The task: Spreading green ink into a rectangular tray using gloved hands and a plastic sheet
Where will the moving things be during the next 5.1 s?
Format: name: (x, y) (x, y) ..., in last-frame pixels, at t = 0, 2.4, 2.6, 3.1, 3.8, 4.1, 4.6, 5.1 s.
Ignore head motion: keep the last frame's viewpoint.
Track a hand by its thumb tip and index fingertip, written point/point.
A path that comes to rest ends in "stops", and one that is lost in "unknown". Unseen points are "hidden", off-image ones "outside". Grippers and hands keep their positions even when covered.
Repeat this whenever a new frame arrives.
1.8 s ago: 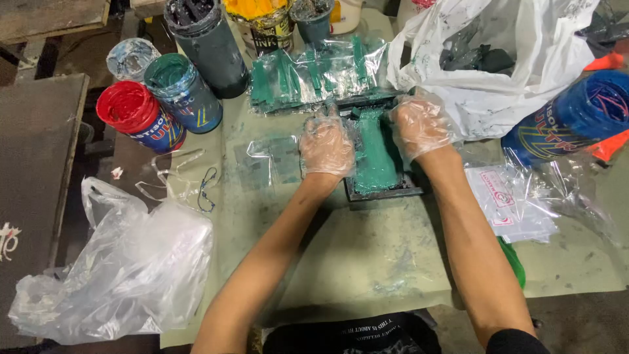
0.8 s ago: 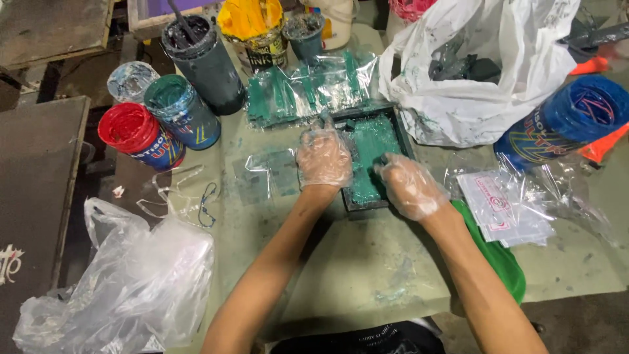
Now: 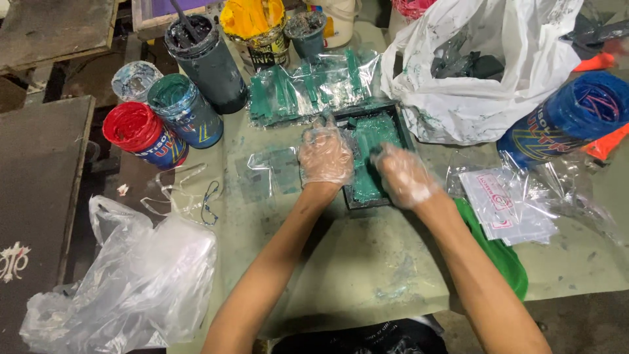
black rectangular screen frame with green ink: (374, 157) (372, 159) (372, 159) (371, 158) (374, 157) (378, 154) (421, 137) (424, 109)
green ink-soaked rag: (380, 162) (361, 125) (358, 124) (359, 134) (419, 164) (424, 161) (477, 144) (490, 123)
small dark gray rag: hidden hidden hidden (303, 119) (300, 154) (301, 157) (299, 157) (284, 155)
left hand: (340, 145)/(331, 124) (335, 150)/(324, 116) (335, 146)/(322, 117) (311, 122)/(304, 124) (282, 175)/(302, 158) (282, 178)/(300, 161) (277, 179)/(303, 145) (282, 182)/(288, 151)
right hand: (388, 170)/(382, 168) (367, 118)/(361, 127) (353, 127)/(344, 138) (343, 140)/(341, 149) (410, 163)/(421, 160) (413, 156)/(430, 155) (464, 141)/(469, 156) (480, 114)/(509, 124)

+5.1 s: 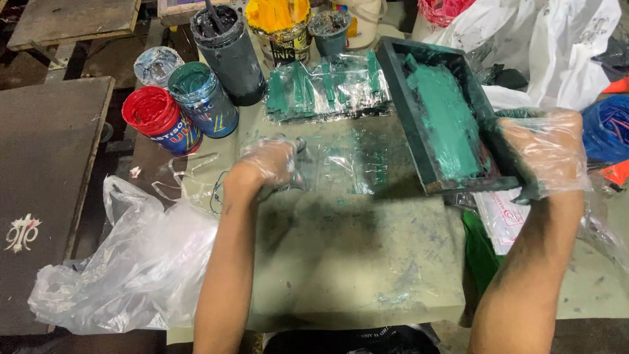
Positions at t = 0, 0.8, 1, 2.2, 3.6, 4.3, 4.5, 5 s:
black rectangular screen frame with green ink: (444, 118) (386, 106) (395, 103) (387, 114) (390, 110) (392, 109) stops
green ink-soaked rag: (511, 138) (438, 113) (448, 111) (441, 119) (444, 118) (447, 117) stops
small dark gray rag: (298, 152) (266, 151) (244, 151) (319, 140) hidden hidden hidden (343, 90)
left hand: (293, 178)/(301, 148) (252, 165)/(257, 155) (242, 169)/(242, 165) (312, 157)/(316, 149) (347, 156)/(341, 154) (342, 145)/(342, 135) (344, 139)/(346, 126) (347, 111)/(348, 96)
right hand: (502, 128)/(531, 140) (426, 115)/(444, 112) (433, 110)/(452, 108) (429, 125)/(444, 123) (434, 123)/(454, 121) (433, 120)/(448, 119) (432, 122)/(454, 118) (436, 120)/(448, 117)

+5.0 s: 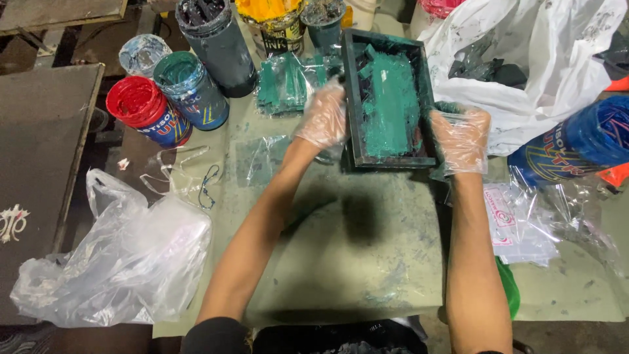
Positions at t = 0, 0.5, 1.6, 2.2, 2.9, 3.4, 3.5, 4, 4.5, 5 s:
black rectangular screen frame with green ink: (389, 101) (386, 58) (380, 107) (386, 114) (357, 97) (359, 139) (359, 139) (345, 134) (396, 114) (351, 147)
green ink-soaked rag: (445, 111) (454, 70) (390, 69) (410, 69) (436, 59) (407, 104) (406, 105) (451, 101) (462, 87) (395, 119)
small dark gray rag: (337, 84) (315, 74) hidden hidden hidden hidden hidden hidden hidden hidden
left hand: (341, 105)/(342, 90) (300, 41)/(304, 61) (359, 79)/(350, 83) (360, 83)/(357, 65) (310, 93)/(305, 75) (329, 136)/(319, 148) (328, 135)/(316, 145) (311, 132)/(299, 132) (351, 105)/(347, 107) (322, 140)/(306, 145)
right hand: (432, 116)/(445, 113) (437, 69)/(447, 75) (391, 93)/(382, 68) (399, 70)/(407, 57) (441, 61)/(455, 46) (409, 102)/(410, 97) (402, 104)/(401, 99) (418, 98)/(418, 91) (452, 71)/(457, 71) (385, 110)/(389, 106)

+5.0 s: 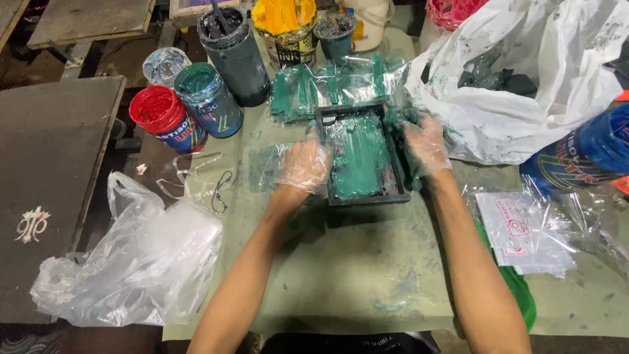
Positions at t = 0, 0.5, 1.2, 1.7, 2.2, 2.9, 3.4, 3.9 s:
green ink-soaked rag: (405, 128) (403, 130) (373, 140) (363, 139) (362, 147) (358, 142) (364, 167) (359, 154)
left hand: (333, 147)/(317, 151) (327, 151)/(315, 144) (335, 146)/(315, 147) (332, 132)/(330, 117) (331, 142)/(317, 114) (326, 151)/(317, 121) stops
right hand: (395, 118)/(399, 115) (392, 124)/(392, 123) (383, 128)/(385, 109) (393, 127)/(377, 118) (368, 163)/(362, 161) (347, 141)/(344, 139) (371, 171)/(372, 168) (383, 135)/(390, 140)

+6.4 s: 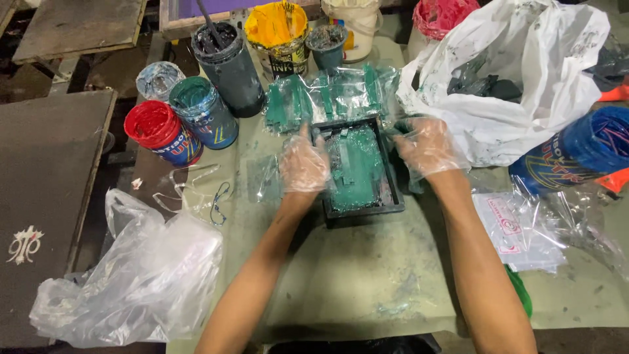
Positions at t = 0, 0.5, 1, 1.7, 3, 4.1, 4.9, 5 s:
black rectangular screen frame with green ink: (355, 168) (360, 163) (428, 123) (375, 118) (312, 130) (327, 136) (385, 93) (372, 111)
green ink-soaked rag: (401, 136) (395, 152) (474, 103) (421, 102) (317, 145) (357, 106) (461, 72) (442, 81)
small dark gray rag: hidden (301, 155) (292, 154) (270, 129) hidden hidden hidden hidden
left hand: (320, 136)/(307, 123) (303, 181)/(300, 151) (299, 175)/(297, 146) (265, 137)/(267, 113) (288, 130)/(274, 125) (294, 132)/(276, 120) (332, 69)/(327, 64) (308, 93)/(311, 87)
right hand: (385, 135)/(378, 141) (391, 147)/(400, 152) (467, 98)/(486, 112) (411, 93)/(417, 95) (325, 149)/(315, 142) (344, 114)/(345, 107) (447, 46)/(456, 55) (431, 56)/(435, 56)

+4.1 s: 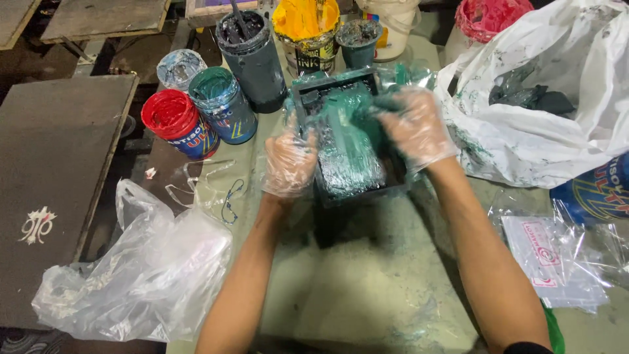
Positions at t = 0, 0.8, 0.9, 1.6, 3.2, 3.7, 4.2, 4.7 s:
black rectangular screen frame with green ink: (350, 138) (419, 96) (404, 115) (341, 168) (341, 183) (340, 176) stops
green ink-soaked rag: (385, 108) (512, 78) (489, 87) (382, 146) (349, 148) (343, 179) (338, 148) (338, 154)
left hand: (315, 131)/(297, 117) (363, 66)/(357, 60) (334, 90)/(339, 84) (306, 157)/(296, 166) (322, 156)/(322, 122) (287, 136)/(317, 111) (322, 138)/(325, 110) (324, 142)/(325, 111)
right hand: (371, 115)/(372, 109) (500, 47)/(509, 58) (480, 58)/(483, 57) (376, 125)/(386, 124) (355, 140)/(355, 140) (361, 167)/(351, 177) (367, 147)/(361, 154) (366, 162)/(360, 169)

